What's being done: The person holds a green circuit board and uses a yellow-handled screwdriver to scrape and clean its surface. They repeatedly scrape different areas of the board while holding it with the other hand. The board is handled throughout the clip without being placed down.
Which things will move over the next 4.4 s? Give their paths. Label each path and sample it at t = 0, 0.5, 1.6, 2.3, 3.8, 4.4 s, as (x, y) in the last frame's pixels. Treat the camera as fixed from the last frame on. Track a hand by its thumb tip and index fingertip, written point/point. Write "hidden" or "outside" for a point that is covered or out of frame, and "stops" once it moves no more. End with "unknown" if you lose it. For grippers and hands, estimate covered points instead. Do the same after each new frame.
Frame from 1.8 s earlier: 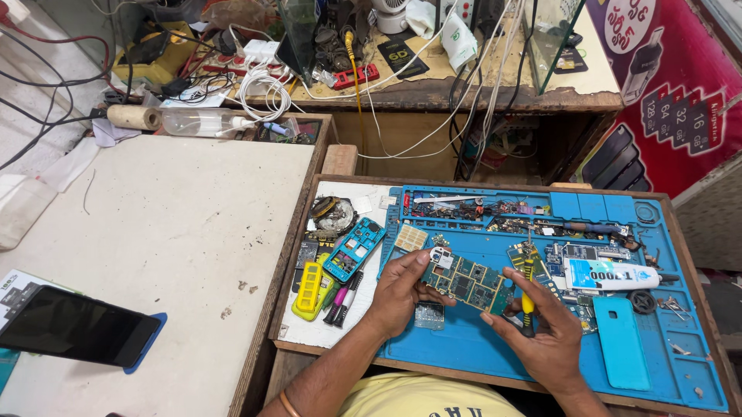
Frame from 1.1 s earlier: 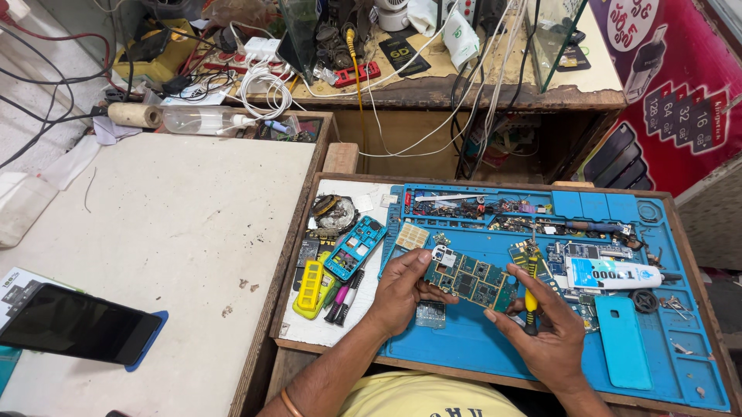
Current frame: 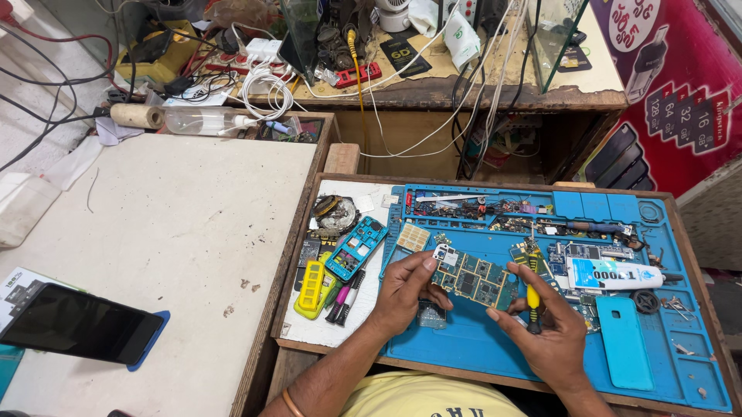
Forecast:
left hand: (430, 262)/(450, 258) (428, 261)/(450, 263) (443, 267)/(449, 271) (452, 276)/(459, 277) (465, 295)/(465, 294) (420, 266)/(459, 280)
right hand: (497, 315)/(521, 267) (497, 315)/(522, 265) (486, 325)/(506, 277) (489, 322)/(513, 272) (491, 320)/(516, 271) (496, 317)/(521, 268)

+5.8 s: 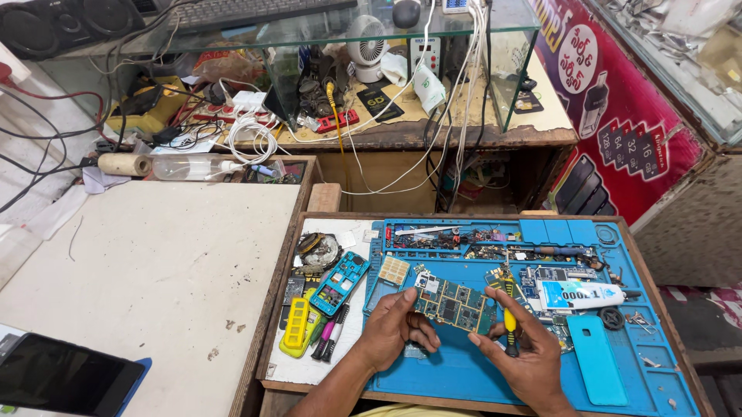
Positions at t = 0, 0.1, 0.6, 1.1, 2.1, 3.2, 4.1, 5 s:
green circuit board: (453, 305) (453, 305) (451, 307) (452, 306) (451, 309) (448, 308) (421, 280) (440, 302)
yellow-handled screwdriver: (510, 317) (509, 317) (505, 318) (506, 318) (505, 320) (503, 319) (513, 324) (489, 337)
left hand: (410, 290)/(433, 309) (416, 292)/(433, 310) (429, 300)/(439, 306) (432, 300)/(439, 306) (430, 302)/(436, 311) (414, 286)/(424, 290) (412, 282)/(423, 285) (434, 309)/(442, 303)
right hand: (476, 341)/(497, 293) (476, 341)/(495, 292) (472, 342)/(492, 292) (473, 341)/(492, 292) (471, 343)/(490, 296) (472, 342)/(493, 291) (491, 330)/(504, 297) (480, 344)/(477, 316)

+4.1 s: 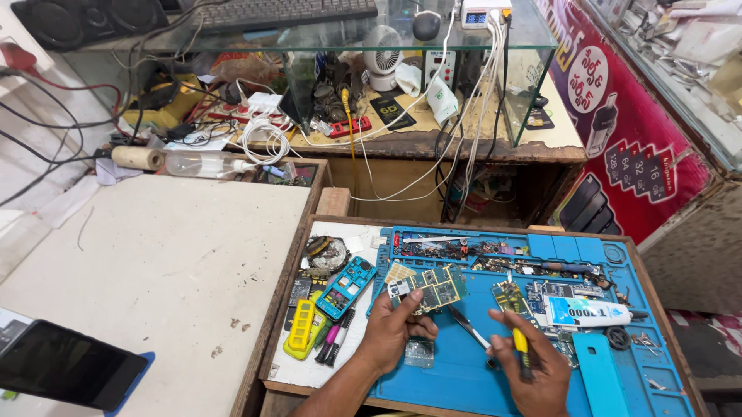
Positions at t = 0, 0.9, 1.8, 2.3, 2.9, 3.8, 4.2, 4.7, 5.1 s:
green circuit board: (427, 290) (446, 312) (429, 301) (429, 301) (420, 295) (426, 300) (434, 303) (435, 310) (440, 313)
yellow-handled screwdriver: (519, 337) (495, 350) (498, 349) (487, 349) (481, 360) (488, 355) (493, 351) (502, 344) (495, 349)
left hand: (418, 292)/(429, 295) (440, 319)/(448, 314) (420, 300)/(423, 305) (421, 299)/(427, 302) (413, 292)/(420, 295) (421, 298)/(420, 304) (426, 302)/(427, 307) (429, 308)/(429, 316) (434, 313)/(435, 316)
right hand: (496, 342)/(510, 310) (485, 356)/(483, 328) (490, 356)/(489, 328) (479, 356)/(476, 329) (474, 363)/(470, 338) (480, 360)/(477, 333) (485, 353)/(481, 328) (493, 348)/(492, 320) (487, 354)/(483, 327)

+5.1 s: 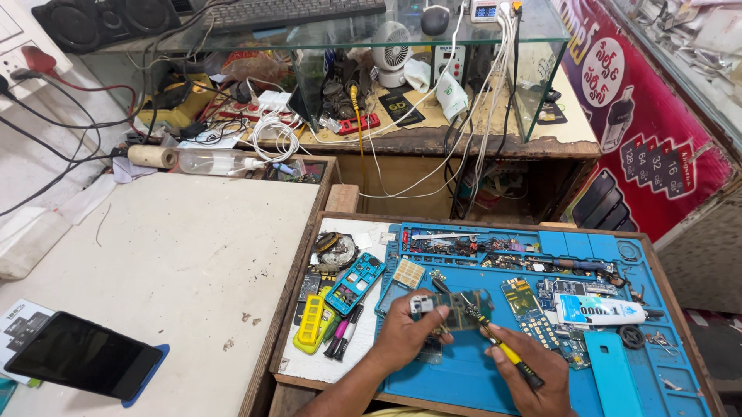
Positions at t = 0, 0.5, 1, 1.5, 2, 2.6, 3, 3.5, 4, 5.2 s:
green circuit board: (451, 310) (451, 309) (452, 310) (445, 307) (451, 314) (449, 310) (437, 297) (450, 309) (446, 306) (440, 306)
yellow-handled screwdriver: (506, 349) (506, 354) (496, 356) (485, 368) (483, 361) (489, 359) (478, 368) (485, 360) (485, 366) (489, 359)
left hand: (445, 310)/(445, 313) (443, 307)/(443, 313) (445, 311)/(446, 316) (432, 298)/(442, 309) (437, 303)/(447, 313) (435, 300)/(444, 312) (424, 289)/(435, 298) (438, 299)/(445, 310) (433, 297)/(441, 309) (426, 297)/(435, 309)
right hand: (497, 353)/(494, 326) (497, 359)/(493, 331) (489, 362)/(485, 335) (480, 373)/(474, 346) (477, 368)/(471, 340) (484, 364)/(480, 340) (472, 371)/(465, 347) (479, 365)/(473, 340) (478, 372)/(471, 346) (479, 365)/(475, 339)

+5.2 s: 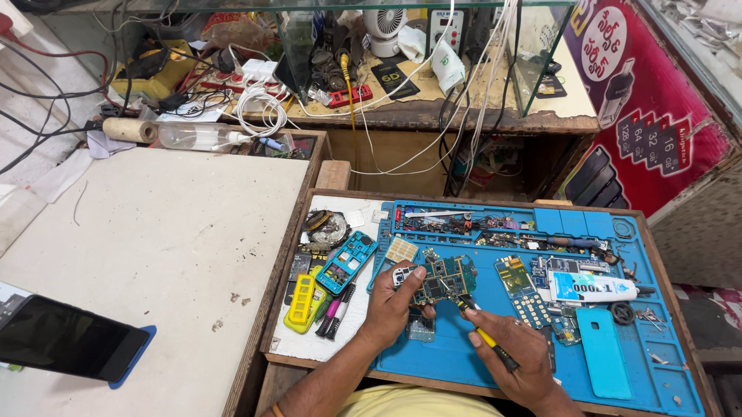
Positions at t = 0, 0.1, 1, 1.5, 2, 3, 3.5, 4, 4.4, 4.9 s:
green circuit board: (435, 280) (435, 280) (422, 266) (425, 268) (425, 267) (432, 272) (429, 273) (434, 278) (429, 274) (436, 282)
yellow-handled screwdriver: (483, 332) (483, 333) (486, 334) (484, 335) (497, 325) (478, 336) (487, 331) (470, 345) (473, 344) (481, 334)
left hand: (421, 271)/(430, 283) (420, 271)/(430, 283) (407, 256)/(418, 270) (409, 258)/(421, 269) (410, 259)/(420, 273) (418, 264)/(427, 278) (408, 260)/(425, 273) (416, 265)/(428, 282) (408, 262)/(421, 279) (419, 269)/(430, 284)
right hand: (473, 337)/(470, 312) (474, 336)/(471, 311) (480, 336)/(475, 314) (475, 337)/(471, 314) (488, 327)/(489, 302) (470, 341)/(467, 314) (478, 333)/(477, 308) (462, 348)/(457, 322) (467, 350)/(460, 326) (474, 337)/(470, 312)

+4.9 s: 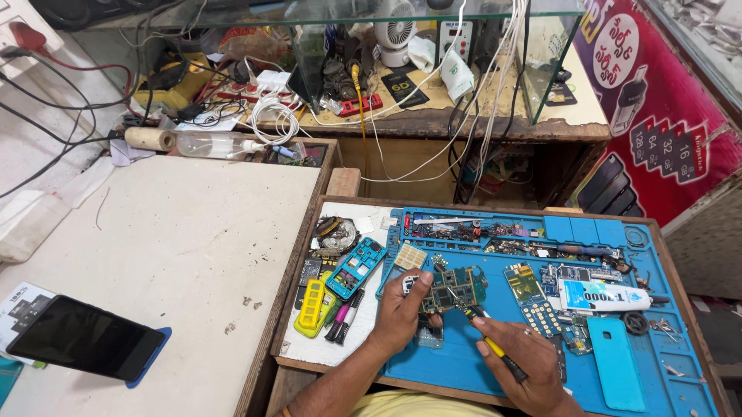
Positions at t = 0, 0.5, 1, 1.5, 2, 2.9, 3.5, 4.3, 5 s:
green circuit board: (444, 290) (438, 280) (445, 285) (445, 284) (444, 280) (436, 273) (439, 277) (440, 281) (447, 290)
left hand: (427, 276)/(438, 291) (419, 267)/(431, 285) (440, 284)/(440, 293) (440, 283)/(439, 289) (438, 280)/(442, 282) (429, 272)/(432, 278) (429, 273)/(432, 283) (427, 272)/(434, 276) (433, 280)/(440, 285)

